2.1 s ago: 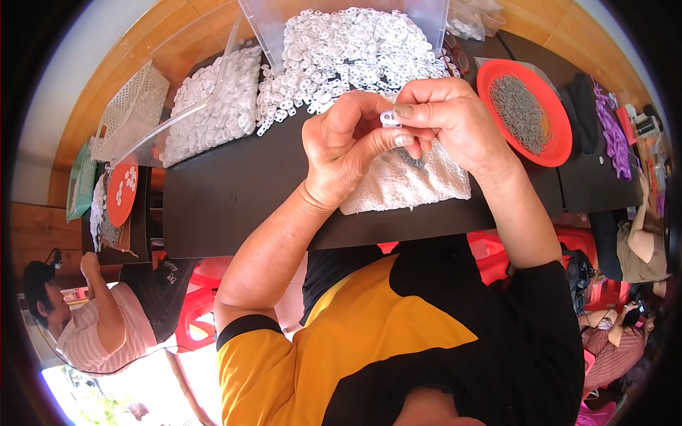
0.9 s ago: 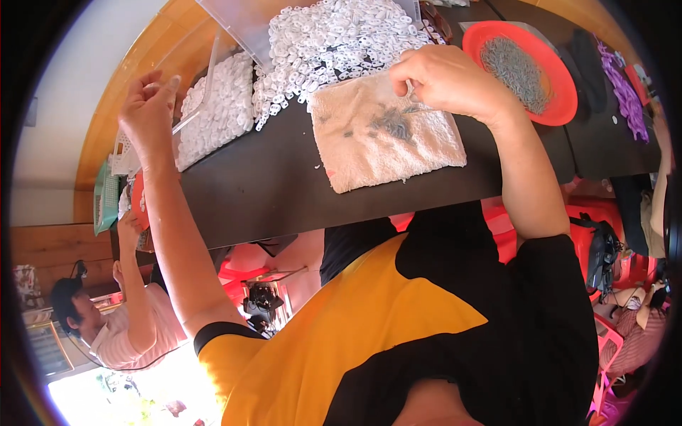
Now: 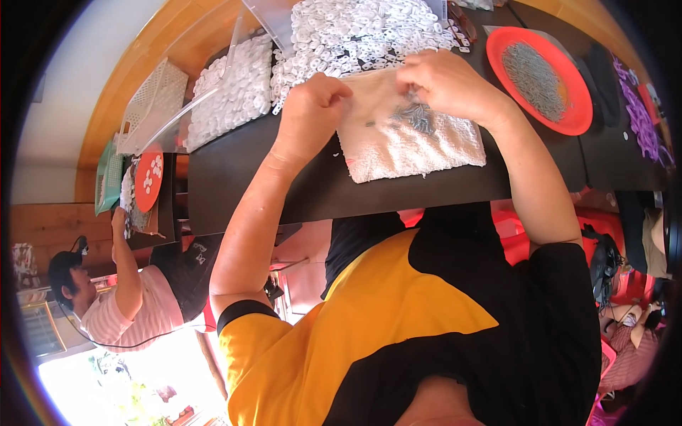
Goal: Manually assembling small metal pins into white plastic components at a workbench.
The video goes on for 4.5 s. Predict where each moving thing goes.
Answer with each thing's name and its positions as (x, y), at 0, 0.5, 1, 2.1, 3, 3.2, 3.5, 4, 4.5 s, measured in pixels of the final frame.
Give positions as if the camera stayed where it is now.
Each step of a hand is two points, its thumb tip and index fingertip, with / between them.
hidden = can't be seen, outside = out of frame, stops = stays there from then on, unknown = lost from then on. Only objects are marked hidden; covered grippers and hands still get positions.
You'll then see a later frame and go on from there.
left hand: (344, 103)/(344, 96) (379, 101)/(377, 97) (374, 97)/(372, 91) (381, 91)/(379, 82) (382, 92)/(384, 94) (380, 92)/(382, 93) (373, 86)/(382, 94) (381, 99)/(375, 90) (377, 103)/(376, 92)
right hand: (417, 84)/(411, 84) (410, 75)/(412, 73) (400, 99)/(393, 95) (391, 76)/(394, 85) (398, 88)/(399, 91) (398, 89)/(396, 87) (394, 85)/(393, 82) (396, 86)/(396, 83) (401, 92)/(397, 85)

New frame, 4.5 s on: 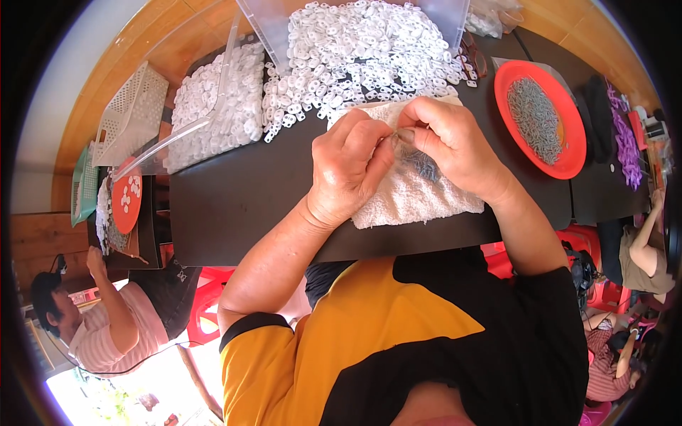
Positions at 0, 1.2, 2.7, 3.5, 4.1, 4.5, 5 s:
left hand: (385, 144)/(388, 135) (376, 130)/(379, 123) (388, 128)/(388, 130) (382, 119)/(388, 128) (349, 109)/(349, 109) (337, 109)/(339, 104) (346, 87)/(343, 82)
right hand: (412, 134)/(408, 127) (412, 163)/(410, 161) (418, 120)/(415, 112) (407, 124)/(401, 116) (418, 111)/(412, 105) (404, 113)/(404, 109) (403, 114)/(403, 110)

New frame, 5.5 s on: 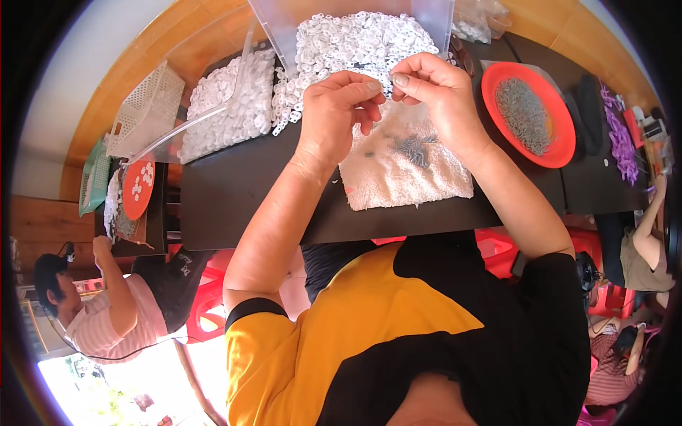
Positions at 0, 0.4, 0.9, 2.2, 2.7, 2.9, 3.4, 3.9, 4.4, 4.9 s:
left hand: (374, 84)/(377, 87) (373, 89)/(367, 88) (384, 100)/(380, 100) (374, 93)/(376, 94) (372, 94)/(373, 94) (375, 95)/(373, 96) (375, 105)/(375, 107) (387, 108)/(385, 109) (393, 110)/(393, 112) (383, 105)/(383, 108)
right hand: (398, 81)/(395, 80) (383, 79)/(380, 77) (386, 87)/(383, 86) (397, 91)/(392, 86) (395, 96)/(387, 91) (396, 97)/(386, 91) (391, 104)/(382, 101) (358, 72)/(356, 69) (336, 79)/(327, 78) (432, 104)/(425, 103)

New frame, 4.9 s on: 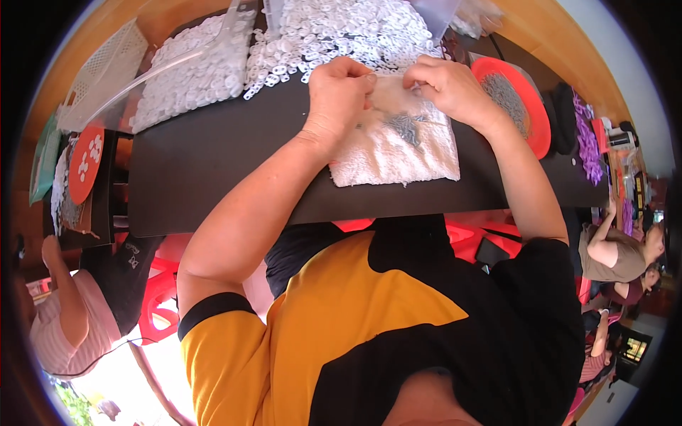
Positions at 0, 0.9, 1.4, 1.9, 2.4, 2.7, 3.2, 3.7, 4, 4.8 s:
white plastic cover piece: hidden (401, 60) (394, 73) (393, 86) (395, 94) (402, 95) (413, 96) (414, 96) (414, 97) (387, 66)
left hand: (373, 79)/(372, 82) (371, 66)/(368, 69) stops
right hand: (421, 86)/(414, 84) (404, 62)/(397, 58) (397, 72)/(393, 67) (398, 87)/(395, 82) (401, 95)/(397, 90) (412, 97)/(407, 93) (429, 90)/(413, 86) (435, 92)/(433, 87) (421, 90)/(418, 86) (395, 66)/(386, 61)

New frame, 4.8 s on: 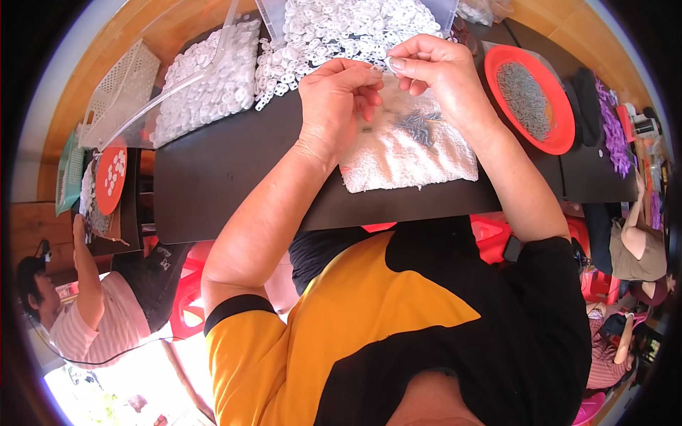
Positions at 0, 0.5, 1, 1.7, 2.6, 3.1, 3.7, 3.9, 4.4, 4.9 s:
white plastic piece with holes: hidden (384, 69) (400, 84) (397, 85) (398, 84) (399, 83) (402, 88) (404, 87) (405, 88) (403, 94)
white plastic cover piece: (391, 64) (390, 62) (402, 74) (398, 76) (398, 74) (398, 76) (401, 81) (404, 80) (404, 80) (402, 89)
left hand: (373, 71)/(370, 72) (387, 73)/(380, 71) (405, 90)/(401, 70) (402, 92)/(399, 70) (405, 94)/(399, 67) (405, 94)/(397, 70) (409, 98)/(397, 72) (413, 102)/(399, 72) (414, 103)/(403, 72) (415, 111)/(402, 81)
right hand: (399, 63)/(390, 59) (397, 63)/(392, 63) (411, 68)/(398, 50) (408, 74)/(396, 48) (410, 70)/(405, 85) (410, 70)/(411, 91) (411, 72)/(414, 94) (415, 69)/(413, 91) (418, 72)/(414, 92) (414, 79)/(417, 105)

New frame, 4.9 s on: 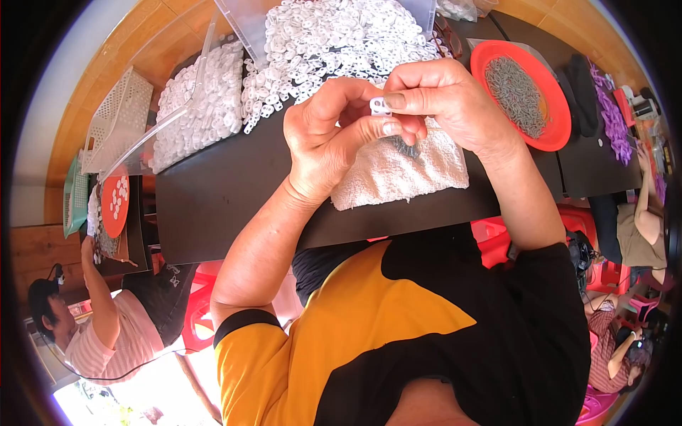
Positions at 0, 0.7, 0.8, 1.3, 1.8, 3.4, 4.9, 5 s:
white plastic piece with holes: (380, 109) (372, 105) (379, 104) (210, 53) hidden hidden hidden hidden
white plastic cover piece: (379, 104) (372, 104) (378, 101) (210, 52) hidden hidden hidden hidden
left hand: (394, 125)/(379, 96) (389, 120)/(379, 100) (389, 118)/(380, 96) (226, 51)/(213, 53) (285, 85)/(278, 80) (362, 115)/(360, 116) (365, 104)/(355, 97) (361, 111)/(352, 108)
right hand: (390, 93)/(397, 118) (386, 97)/(386, 118) (389, 92)/(388, 113) (407, 82)/(405, 78) (374, 104)/(372, 102) (372, 106)/(376, 103) (384, 102)/(373, 101) (384, 101)/(376, 99)

